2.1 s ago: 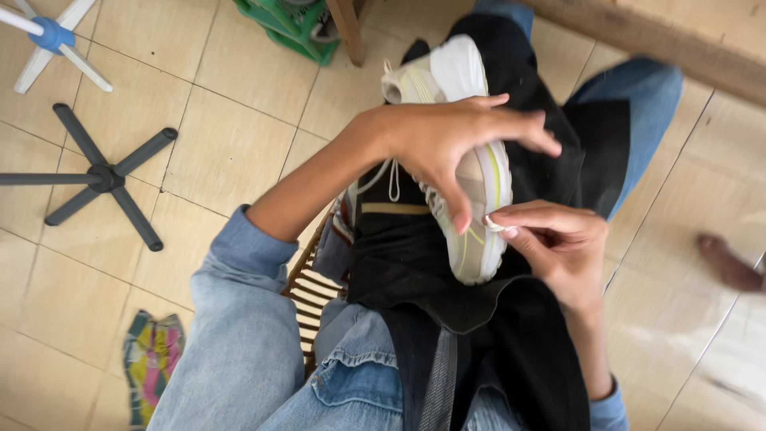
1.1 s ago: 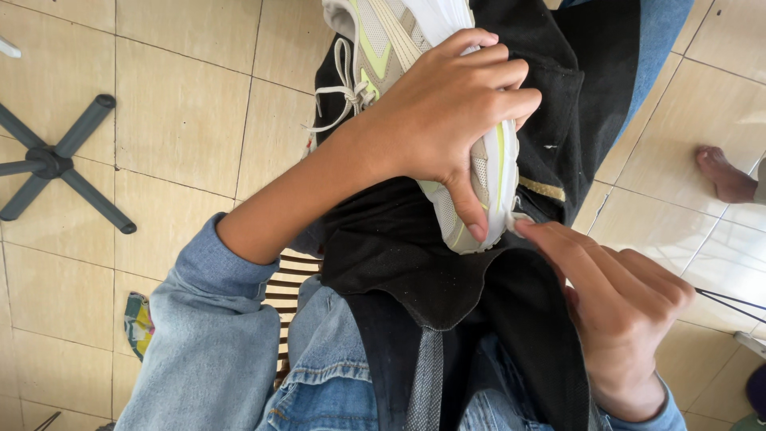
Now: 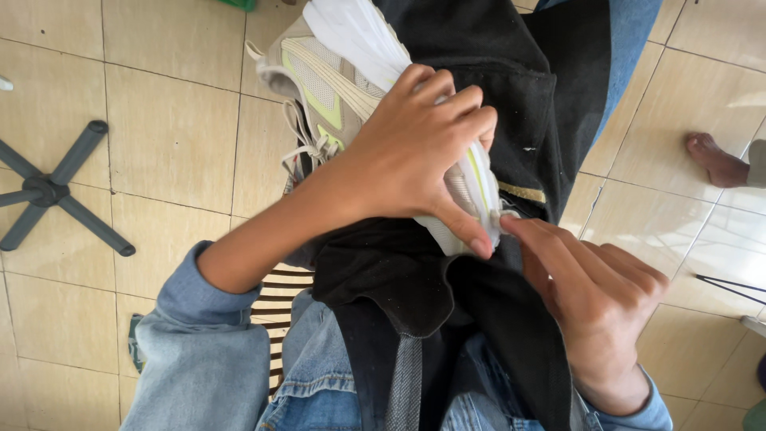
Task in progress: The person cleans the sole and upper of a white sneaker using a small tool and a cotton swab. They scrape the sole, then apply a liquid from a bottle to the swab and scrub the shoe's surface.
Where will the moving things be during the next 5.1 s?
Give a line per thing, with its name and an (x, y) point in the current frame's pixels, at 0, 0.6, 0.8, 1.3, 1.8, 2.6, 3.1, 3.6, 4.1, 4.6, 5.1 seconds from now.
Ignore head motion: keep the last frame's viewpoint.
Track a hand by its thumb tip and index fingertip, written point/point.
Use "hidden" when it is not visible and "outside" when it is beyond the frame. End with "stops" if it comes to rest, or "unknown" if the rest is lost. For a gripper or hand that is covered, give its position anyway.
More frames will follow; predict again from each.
white and beige sneaker with lime accents: (389, 126) (384, 136) (384, 130) (387, 132) (389, 143) (375, 141) (396, 149) (398, 150) (444, 152) (447, 162) (428, 151)
small white cotton swab wad: (506, 219) (522, 222) (498, 219) (500, 228) (473, 227) (520, 236) (444, 217) (506, 305) (561, 255) (567, 248) (562, 279)
left hand: (494, 262)/(475, 152) (476, 285)/(490, 162) (473, 276)/(490, 161) (472, 280)/(492, 166) (420, 201)/(409, 116) (473, 264)/(430, 167) (418, 220)/(430, 130) (415, 61)/outside (540, 106)/(432, 5) (527, 126)/(451, 1) (569, 106)/outside
right hand: (521, 226)/(514, 224) (552, 211)/(534, 224) (539, 206)/(508, 222) (538, 226)/(503, 229) (493, 217)/(482, 220) (577, 222)/(522, 243) (455, 213)/(451, 215) (516, 303)/(507, 303) (635, 251)/(569, 266) (650, 258)/(563, 264) (572, 276)/(572, 276)

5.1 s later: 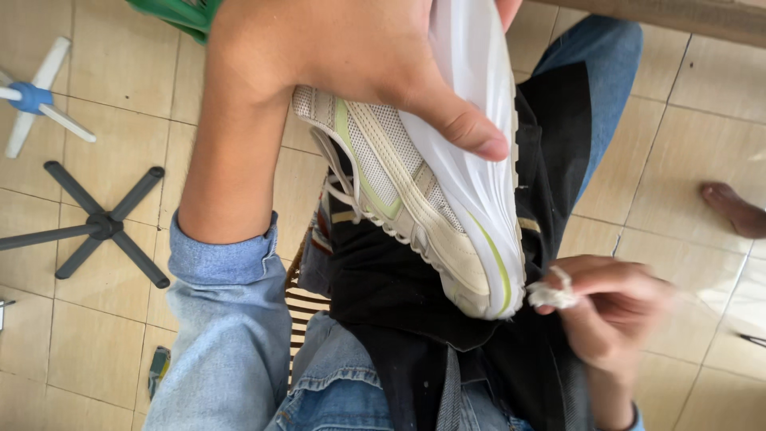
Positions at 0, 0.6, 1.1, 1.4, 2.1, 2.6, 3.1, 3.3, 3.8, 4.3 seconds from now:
white and beige sneaker with lime accents: (421, 174) (413, 172) (429, 173) (424, 176) (457, 191) (472, 210) (454, 196) (436, 188) (441, 217) (453, 229)
small white cotton swab wad: (551, 292) (535, 285) (545, 258) (613, 255) (650, 130) (636, 141) (535, 248) (522, 227) (535, 215) (563, 191)
left hand: (514, 137)/(493, 35) (498, 125)/(465, 90) (511, 120)/(456, 83) (562, 107)/(422, 32) (667, 128)/(646, 112) (673, 143)/(656, 124) (607, 85)/(538, 140) (561, 84)/(527, 134) (608, 120)/(534, 164) (682, 162)/(522, 122)
right hand: (559, 289)/(560, 290) (574, 275)/(550, 295) (599, 274)/(541, 269) (640, 250)/(635, 257) (645, 116)/(651, 140) (614, 109)/(646, 119) (571, 241)/(542, 261) (583, 218)/(530, 236) (575, 198)/(546, 218) (606, 179)/(572, 198)

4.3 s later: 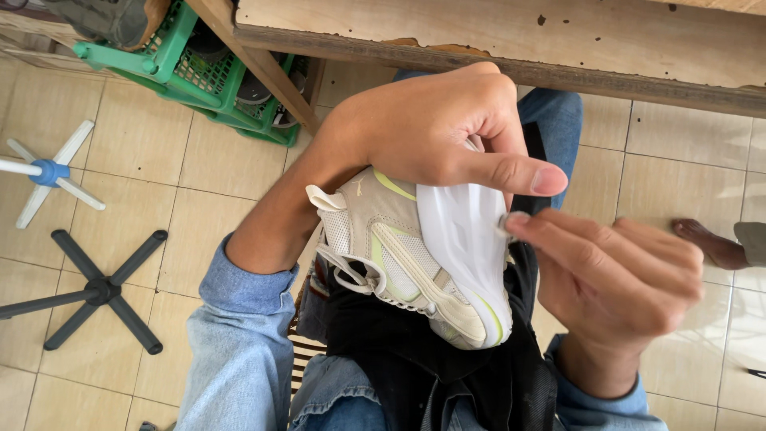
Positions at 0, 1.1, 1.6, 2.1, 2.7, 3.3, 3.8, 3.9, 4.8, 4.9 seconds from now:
white and beige sneaker with lime accents: (421, 249) (419, 238) (413, 236) (411, 239) (407, 246) (413, 275) (421, 308) (424, 312) (407, 243) (404, 237)
small white cotton swab wad: (510, 223) (494, 249) (497, 282) (488, 261) (487, 256) (504, 253) (531, 266) (535, 246) (520, 254) (512, 268)
left hand: (558, 190)/(465, 171) (525, 165)/(467, 200) (522, 162)/(471, 200) (532, 158)/(453, 190) (534, 149)/(419, 128) (581, 206)/(434, 171) (606, 220)/(457, 194) (617, 225)/(458, 201) (499, 67)/(474, 204) (483, 59)/(464, 197)
right hand: (539, 211)/(517, 228) (513, 251)/(495, 260) (532, 274)/(499, 289) (496, 268)/(485, 266) (508, 249)/(489, 263) (528, 239)/(512, 257) (607, 266)/(533, 261) (610, 249)/(536, 247) (547, 239)/(530, 259) (534, 259)/(522, 276)

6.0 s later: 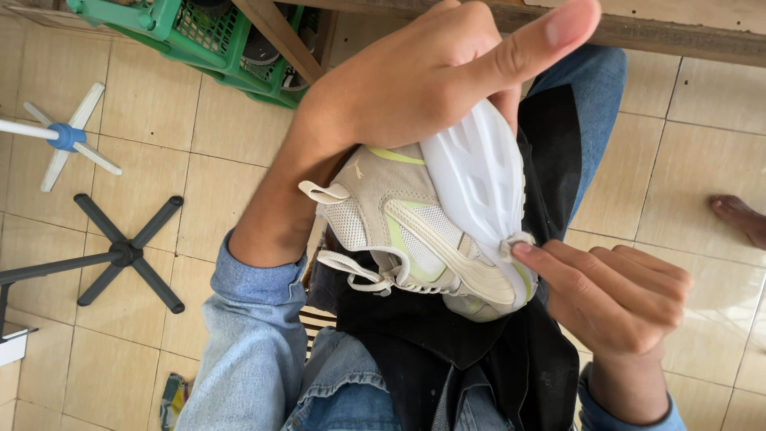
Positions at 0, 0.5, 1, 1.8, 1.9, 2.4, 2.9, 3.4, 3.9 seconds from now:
white and beige sneaker with lime accents: (425, 218) (432, 219) (424, 240) (437, 261) (450, 262) (444, 255) (428, 248) (426, 262) (422, 307)
small white cotton swab wad: (517, 244) (519, 237) (507, 246) (525, 247) (533, 238) (518, 222) (525, 246) (525, 247) (665, 179)
left hand: (575, 14)/(474, 166) (607, 49)/(445, 97) (618, 88)/(437, 101) (650, 133)/(460, 128) (673, 140)/(474, 124) (648, 108)/(457, 116) (622, 89)/(436, 119) (614, 80)/(430, 141) (615, 142)/(724, 108)
right hand: (574, 232)/(523, 246) (530, 226)/(525, 240) (536, 237)/(523, 248) (556, 232)/(539, 249) (584, 225)/(543, 242) (575, 204)/(535, 227) (579, 223)/(531, 248) (562, 232)/(523, 252) (651, 180)/(644, 168)

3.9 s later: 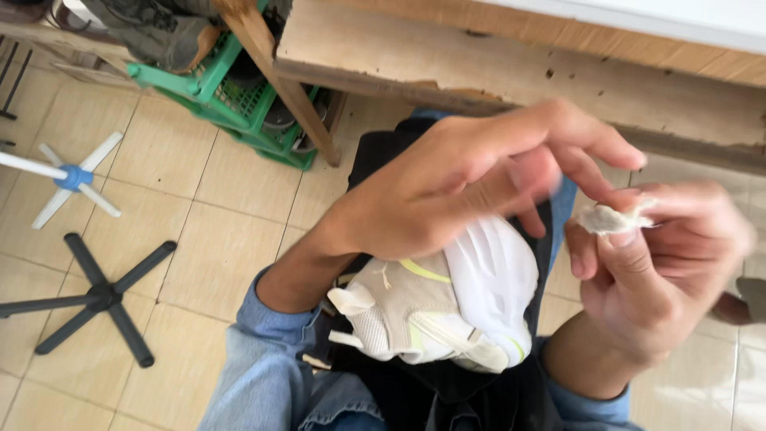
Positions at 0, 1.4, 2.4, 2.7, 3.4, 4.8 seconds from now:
white and beige sneaker with lime accents: (440, 293) (458, 284) (460, 277) (459, 270) (443, 256) (452, 268)
small white cotton swab wad: (614, 218) (586, 178) (592, 185) (595, 170) (519, 280) (519, 265)
left hand: (561, 171)/(634, 164) (586, 192)/(596, 169) (602, 201)/(607, 183) (605, 190)/(599, 168) (541, 126)/(504, 223) (548, 148)/(518, 232)
right hand: (604, 219)/(599, 210) (594, 255)/(612, 176) (563, 201)/(615, 166) (593, 175)/(614, 176) (544, 271)/(514, 285) (537, 259)/(514, 273)

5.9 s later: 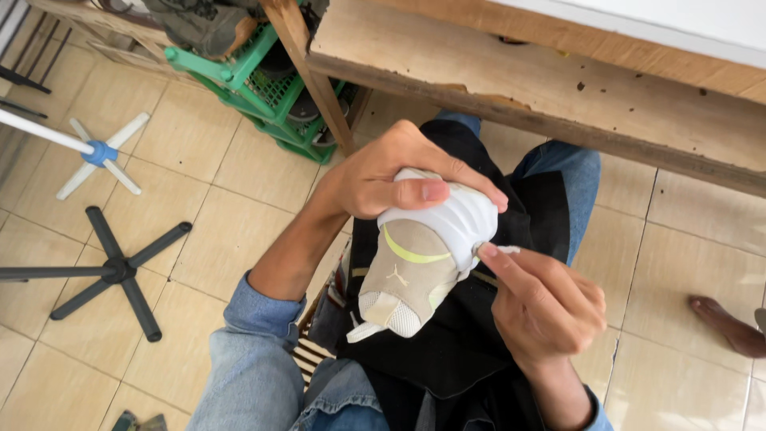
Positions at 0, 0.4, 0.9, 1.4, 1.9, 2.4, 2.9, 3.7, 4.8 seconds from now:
white and beige sneaker with lime accents: (425, 254) (435, 264) (457, 284) (470, 289) (490, 291) (499, 300) (452, 312) (428, 326) (422, 318)
small white cotton swab wad: (491, 250) (512, 258) (541, 259) (557, 286) (599, 293) (606, 288) (556, 342) (525, 360) (523, 354)
left hand: (450, 185)/(498, 201) (472, 211)/(518, 221) (512, 246)/(554, 246) (506, 303)/(570, 260) (546, 304)/(592, 288) (455, 330)/(547, 242) (454, 335)/(504, 304) (472, 368)/(465, 335) (479, 376)/(463, 331)
right hand: (505, 237)/(486, 251) (522, 244)/(509, 260) (565, 252)/(537, 263) (579, 285)/(555, 290) (616, 286)/(591, 296) (610, 288)/(606, 295) (573, 349)/(555, 346) (537, 346)/(520, 356) (557, 367)/(519, 347)

